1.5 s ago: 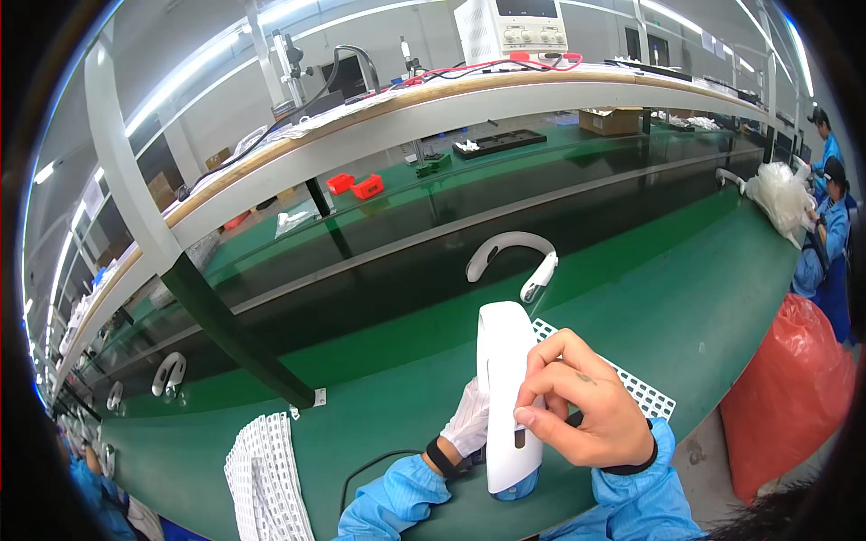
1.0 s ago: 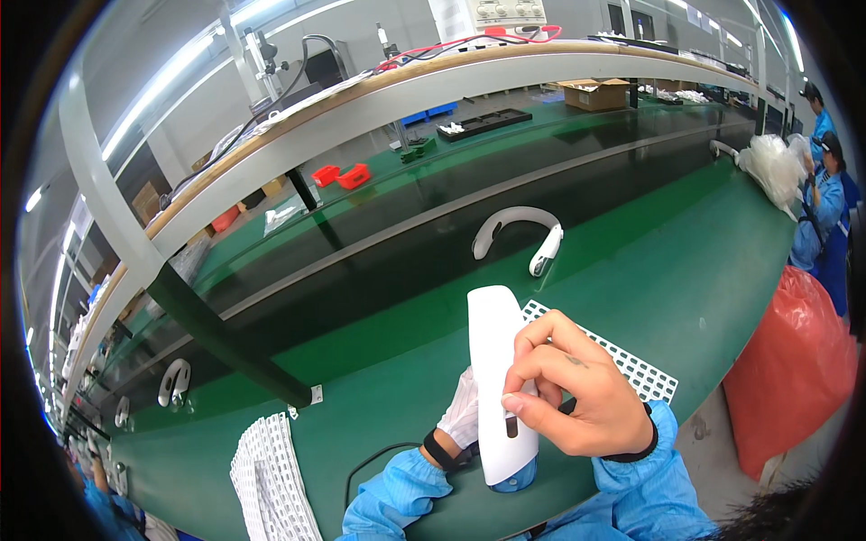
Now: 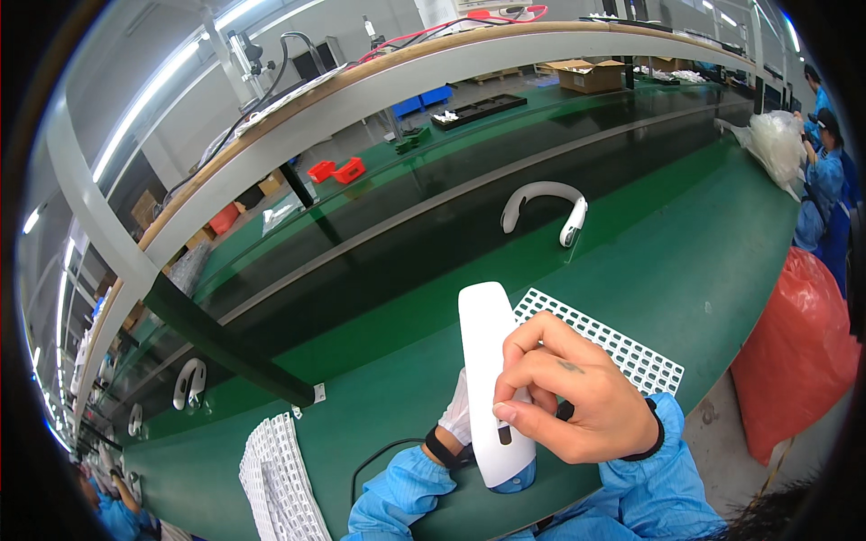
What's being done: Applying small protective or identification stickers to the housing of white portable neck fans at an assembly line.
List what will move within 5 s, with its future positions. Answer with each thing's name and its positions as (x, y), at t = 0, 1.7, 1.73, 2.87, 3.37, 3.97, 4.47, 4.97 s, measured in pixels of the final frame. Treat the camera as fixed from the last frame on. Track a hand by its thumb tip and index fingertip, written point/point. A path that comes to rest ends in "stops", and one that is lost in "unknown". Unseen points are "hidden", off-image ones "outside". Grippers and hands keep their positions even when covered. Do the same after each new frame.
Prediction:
white neck fan: (489, 379) (483, 393) (482, 391) (490, 304) (340, 311) stops
left hand: (519, 363)/(535, 366) (517, 370)/(522, 361) (516, 368)/(522, 360) (472, 353)/(479, 341) (342, 326)/(354, 323) (380, 329)/(386, 335) (370, 328)/(374, 331) (366, 333)/(365, 328)
right hand: (506, 417)/(505, 399) (501, 433)/(501, 423) (500, 431)/(501, 422) (538, 254)/(534, 245) (453, 354)/(449, 355) (477, 355)/(477, 358) (479, 329)/(480, 335) (479, 333)/(478, 337)

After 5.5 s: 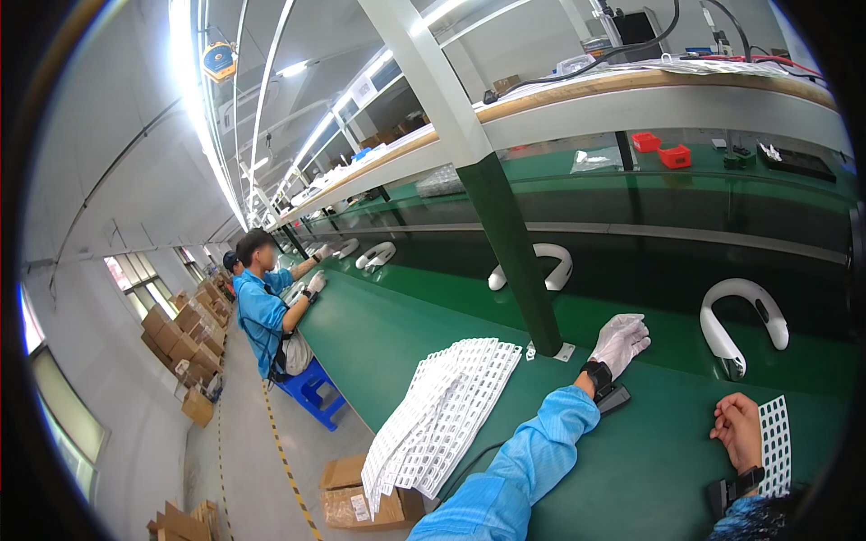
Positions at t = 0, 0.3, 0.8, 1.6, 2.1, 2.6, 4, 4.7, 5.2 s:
white neck fan: (545, 260) (545, 260) (545, 260) (545, 260) (622, 268) hidden (743, 440) (746, 429) (746, 417)
small sticker: hidden hidden hidden hidden hidden hidden (778, 445) (734, 453) (729, 459)
left hand: (638, 319)/(640, 316) (635, 316)/(640, 316) (635, 319)/(642, 316) (618, 293)/(607, 289) (619, 295)/(610, 285) (677, 347)/(674, 325) (703, 496)/(721, 453) (702, 507)/(718, 467) (701, 510)/(714, 475)
right hand: (726, 405)/(724, 407) (727, 402)/(724, 406) (726, 403)/(723, 407) (724, 402)/(720, 404) (717, 408)/(711, 411) (795, 413)/(795, 404) (769, 456)/(775, 441) (747, 443)/(752, 434) (734, 458)/(742, 448)

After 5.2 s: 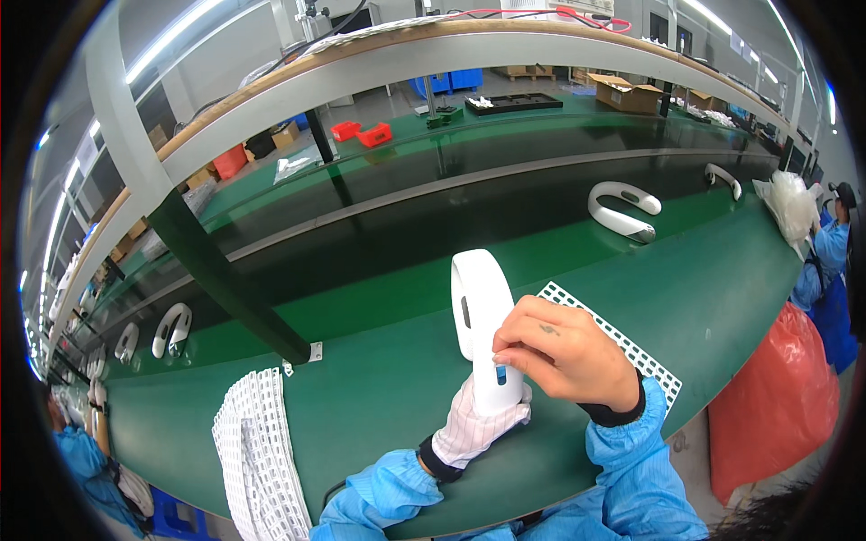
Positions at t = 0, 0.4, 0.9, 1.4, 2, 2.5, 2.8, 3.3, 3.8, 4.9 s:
white neck fan: (484, 325) (485, 320) (485, 318) (484, 316) (481, 317) (479, 319) (476, 317) (474, 318) (474, 324) (447, 238)
left hand: (528, 406)/(515, 376) (529, 409)/(517, 378) (529, 401)/(516, 370) (525, 399)/(515, 367) (525, 399)/(512, 361) (522, 402)/(508, 365) (522, 398)/(506, 364) (522, 402)/(503, 364) (520, 408)/(511, 376) (433, 297)/(418, 272)

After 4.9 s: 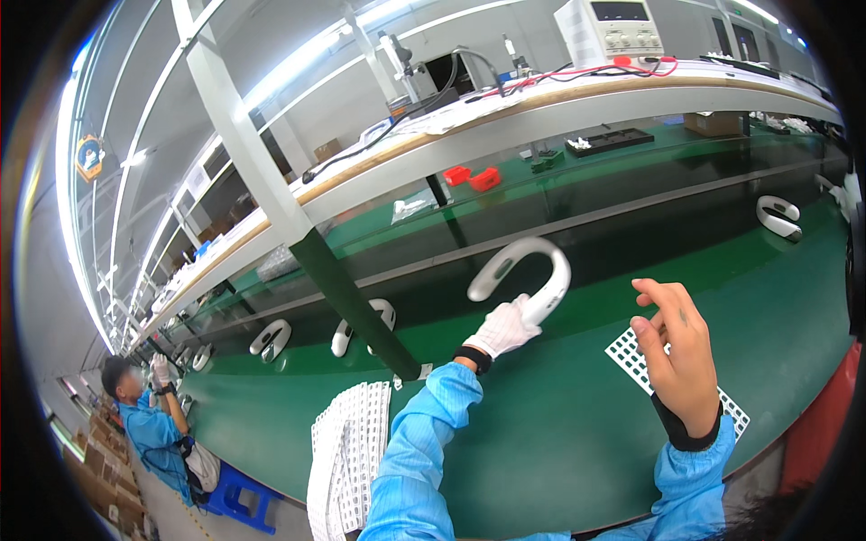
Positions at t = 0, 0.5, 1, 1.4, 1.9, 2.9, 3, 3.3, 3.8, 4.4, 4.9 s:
white neck fan: (534, 270) (582, 265) stops
white neck fan: (363, 325) (363, 325) (367, 305) (466, 240) (647, 351) (601, 353) (599, 353) (602, 348) (591, 339) stops
small sticker: hidden hidden hidden hidden hidden hidden hidden (671, 340) (604, 368) (602, 375) (603, 377)
left hand: (536, 330)/(525, 307) (485, 291)/(474, 291) (385, 323)/(378, 319) (445, 262)/(438, 256) (625, 414)/(620, 383) (623, 407)/(608, 378) (622, 410)/(607, 380) (629, 407)/(613, 378) (618, 405)/(620, 373) (617, 418)/(620, 383) (621, 417)/(622, 382)
right hand: (638, 323)/(638, 285) (672, 299)/(673, 273) (675, 279)/(673, 268) (671, 373)/(669, 368) (662, 384)/(658, 374) (661, 385)/(660, 378) (660, 386)/(659, 379) (675, 340)/(672, 333) (607, 357)/(613, 352) (605, 367)/(611, 365) (605, 371)/(611, 366)

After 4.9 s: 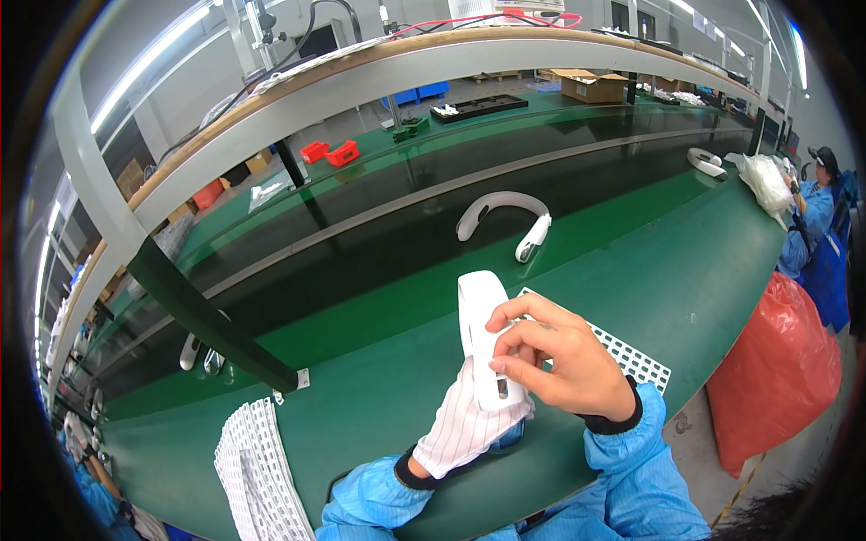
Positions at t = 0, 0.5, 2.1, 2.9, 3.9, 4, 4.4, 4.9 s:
white neck fan: (486, 337) (484, 337) (486, 343) (490, 329) (458, 248) stops
white neck fan: (199, 350) (199, 350) (199, 350) (199, 350) (199, 350) (279, 286) (320, 254) (421, 301)
left hand: (527, 403)/(518, 365) (524, 400)/(513, 362) (523, 398)/(516, 374) (523, 394)/(508, 346) (332, 287)/(322, 280) (322, 303)/(314, 298) (335, 306)/(326, 293) (401, 319)/(384, 307)
right hand: (500, 366)/(507, 360) (500, 369)/(506, 361) (507, 377)/(511, 365) (507, 360)/(495, 314) (562, 301)/(564, 274) (562, 303)/(565, 277) (587, 252)/(586, 249) (574, 322)/(564, 314)

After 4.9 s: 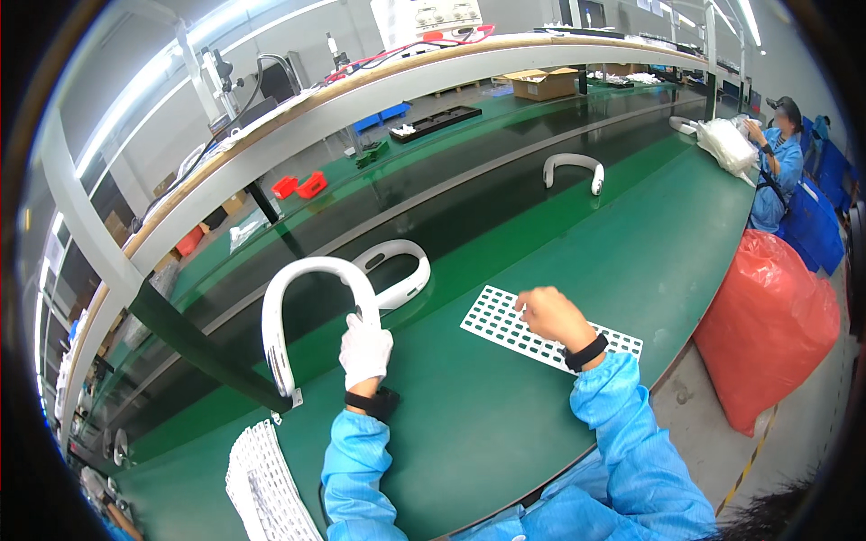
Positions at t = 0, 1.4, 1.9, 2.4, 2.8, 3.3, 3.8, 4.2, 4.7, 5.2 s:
white neck fan: (314, 298) (381, 367) (400, 361) (401, 360) (396, 362) (391, 363) (386, 365) (384, 365) (377, 366) (370, 365)
small sticker: hidden (416, 367) (410, 381) (408, 387) (404, 389) (401, 389) (399, 390) (398, 391) (421, 387) (427, 374)
left hand: (373, 333)/(357, 323) (426, 335)/(424, 334) (435, 344)/(434, 342) (433, 351)/(434, 348) (428, 351)/(431, 349) (423, 345)/(429, 343) (415, 345)/(425, 344) (416, 340)/(425, 342) (412, 338)/(417, 339) (403, 338)/(412, 336)
right hand: (531, 312)/(520, 307) (422, 353)/(421, 353) (408, 372)/(413, 368) (409, 379)/(412, 373) (405, 381)/(409, 373) (401, 382)/(404, 374) (399, 381)/(403, 373) (398, 384)/(400, 375) (392, 365)/(384, 344) (406, 351)/(388, 348)

